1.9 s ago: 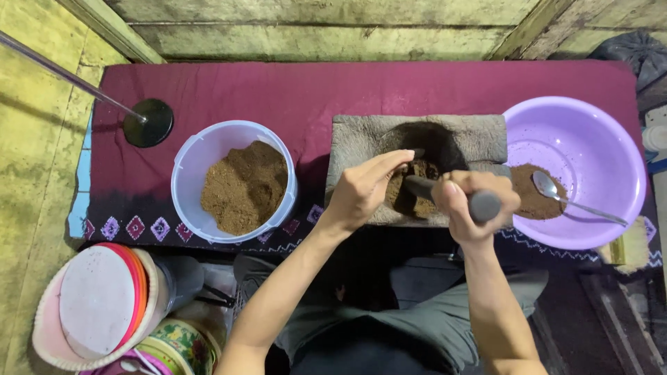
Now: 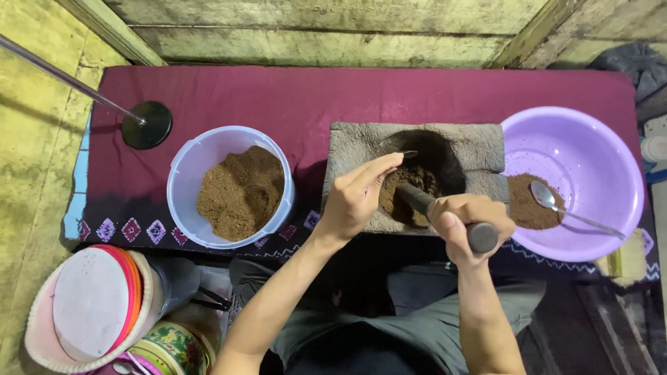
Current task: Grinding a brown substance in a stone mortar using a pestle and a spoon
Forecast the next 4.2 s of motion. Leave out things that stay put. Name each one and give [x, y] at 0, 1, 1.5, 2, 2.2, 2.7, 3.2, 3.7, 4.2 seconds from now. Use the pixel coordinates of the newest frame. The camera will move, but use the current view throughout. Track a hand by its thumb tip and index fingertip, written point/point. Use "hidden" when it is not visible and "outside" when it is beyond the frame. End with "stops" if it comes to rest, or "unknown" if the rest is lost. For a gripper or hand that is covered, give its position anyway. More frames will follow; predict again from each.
dark cylindrical pestle: [435, 210] [479, 235] [445, 214] [426, 211] [452, 221] [433, 207] [440, 175] [447, 181] [467, 231]
small dark metal spoon: [396, 159] hidden hidden [402, 161] [400, 162] [394, 165] [400, 168] [406, 170] [412, 173]
left hand: [385, 168]/[405, 155] [398, 185]/[409, 176] [390, 180]/[406, 168] [394, 176]/[411, 167] [395, 180]/[409, 175] [388, 171]/[401, 161] [394, 174]/[402, 166] [392, 172]/[405, 163] [401, 180]/[414, 168]
right hand: [439, 213]/[445, 233] [560, 281]/[543, 284] [462, 223]/[468, 243] [415, 214]/[427, 234] [441, 234]/[459, 261] [428, 204]/[440, 233] [457, 122]/[459, 154] [454, 157]/[452, 185] [494, 272]/[509, 285]

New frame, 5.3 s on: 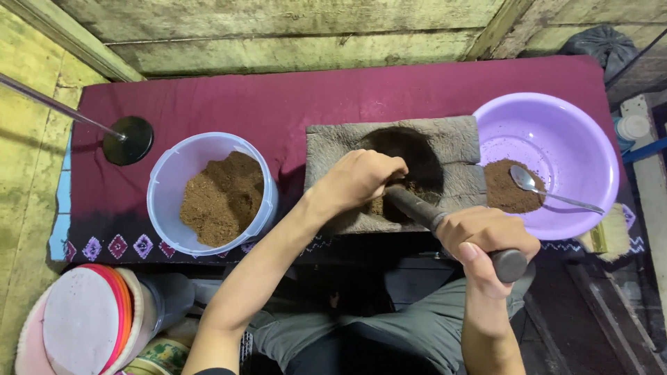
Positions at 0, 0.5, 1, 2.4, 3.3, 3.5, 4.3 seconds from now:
dark cylindrical pestle: [441, 223] [472, 213] [477, 214] [470, 220] [456, 213] stops
small dark metal spoon: hidden [373, 171] [374, 168] [359, 181] [361, 178] [358, 171] [362, 175]
left hand: [389, 173]/[405, 168] [366, 162]/[385, 161] [375, 167]/[377, 159] [348, 187]/[357, 172] [354, 178]/[360, 173] [341, 176]/[354, 166] [357, 174]/[356, 170]
right hand: [458, 247]/[466, 265] [532, 272]/[545, 275] [538, 271]/[545, 278] [511, 258]/[509, 268] [485, 242]/[496, 258] [491, 245]/[498, 258] [499, 242]/[506, 269]

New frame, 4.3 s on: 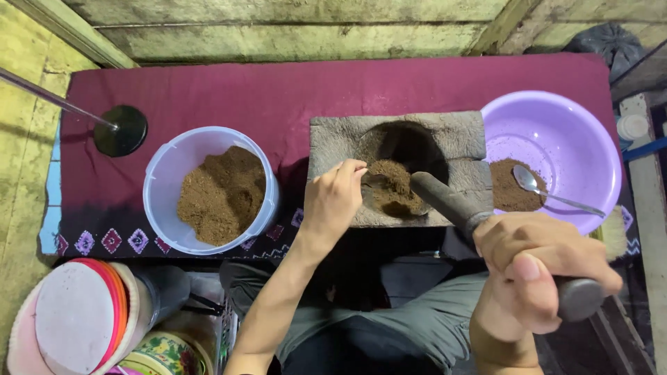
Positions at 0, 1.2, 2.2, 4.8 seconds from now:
dark cylindrical pestle: [476, 223] [470, 211] [465, 212] [419, 196]
small dark metal spoon: [368, 174] [386, 195] [368, 179] [379, 145]
left hand: [362, 173]/[362, 169] [377, 195]/[377, 199] [360, 175]/[360, 176] [369, 163]/[370, 167]
right hand: [519, 257]/[523, 281] [503, 228]/[507, 252] [490, 225]/[498, 248] [418, 186]/[427, 216]

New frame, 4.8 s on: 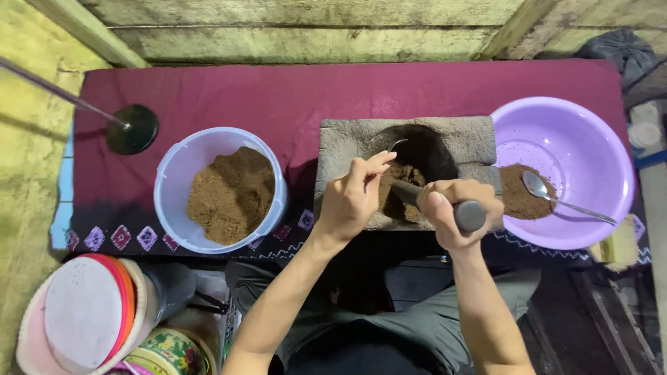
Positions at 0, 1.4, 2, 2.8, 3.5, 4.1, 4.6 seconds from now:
small dark metal spoon: [390, 149] [385, 154] [372, 179] [387, 154] [391, 158] hidden hidden
left hand: [380, 167]/[380, 170] [382, 168]/[397, 159] [370, 169]/[377, 164] [382, 146]/[392, 142] [390, 144]/[399, 141] [376, 185]/[400, 178] [382, 169]/[402, 162]
right hand: [429, 191]/[437, 221] [438, 192]/[436, 213] [455, 185]/[451, 211] [442, 185]/[440, 209] [431, 189]/[432, 213] [437, 191]/[435, 214] [435, 195]/[434, 217]

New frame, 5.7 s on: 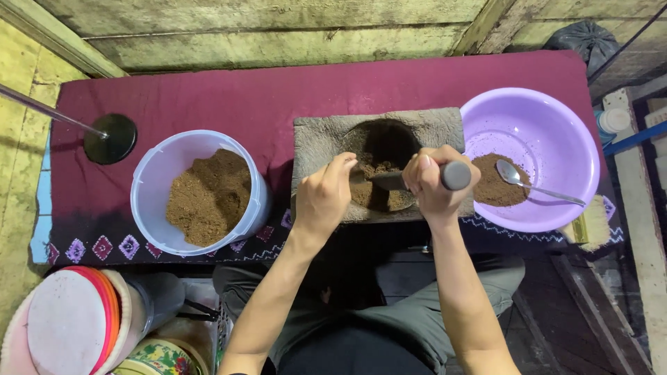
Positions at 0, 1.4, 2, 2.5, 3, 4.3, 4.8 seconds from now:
dark cylindrical pestle: [412, 179] [398, 155] [422, 194] [422, 198] [422, 198] [432, 198] [415, 202]
small dark metal spoon: [354, 173] [362, 175] [351, 183] [350, 186] [353, 180] stops
left hand: [347, 165]/[354, 157] [358, 180]/[363, 171] [342, 176]/[354, 160] [341, 176]/[355, 162] [340, 175]/[353, 163] [496, 223]/[496, 178] [467, 232]/[455, 227]
right hand: [420, 154]/[418, 180] [398, 123]/[402, 145] [434, 188]/[433, 210] [432, 201]/[438, 215] [408, 225]/[437, 200] [428, 209]/[426, 165] [434, 198]/[426, 167]

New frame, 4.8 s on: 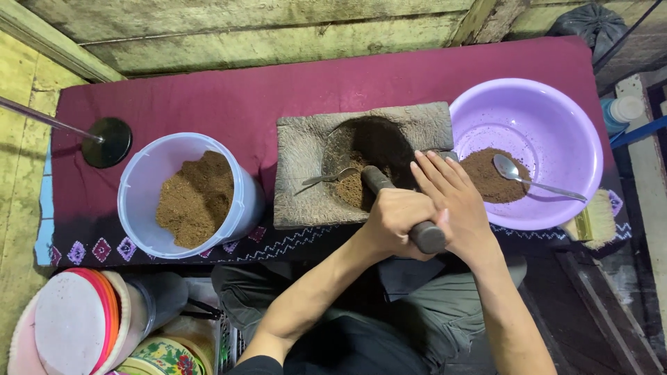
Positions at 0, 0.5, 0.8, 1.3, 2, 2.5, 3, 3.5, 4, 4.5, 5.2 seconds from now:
dark cylindrical pestle: [396, 203] [302, 211] [291, 177] [286, 165] [302, 157] [306, 160] [287, 164] [304, 185] [324, 184] [319, 197] [302, 199]
small dark metal spoon: [326, 178] [326, 178] [326, 178] [326, 178] [326, 178] [325, 185] [382, 148] [379, 159] [374, 172] [372, 166] [383, 155]
left hand: [448, 234]/[437, 229] [333, 229]/[321, 261] [313, 170]/[302, 202] [274, 148]/[266, 186] [287, 126]/[280, 154] [307, 133]/[296, 163] [299, 142]/[287, 177] [328, 177]/[311, 208] [342, 171]/[329, 202] [333, 195]/[318, 218] [317, 209]/[310, 240]
right hand: [421, 198]/[411, 166] [391, 231]/[410, 162] [388, 209]/[392, 177] [388, 208]/[395, 179] [385, 202]/[386, 175] [329, 209]/[324, 203] [399, 153]/[386, 151] [390, 162]/[389, 164] [396, 177]/[388, 173] [389, 169]/[374, 164] [400, 158]/[393, 153]

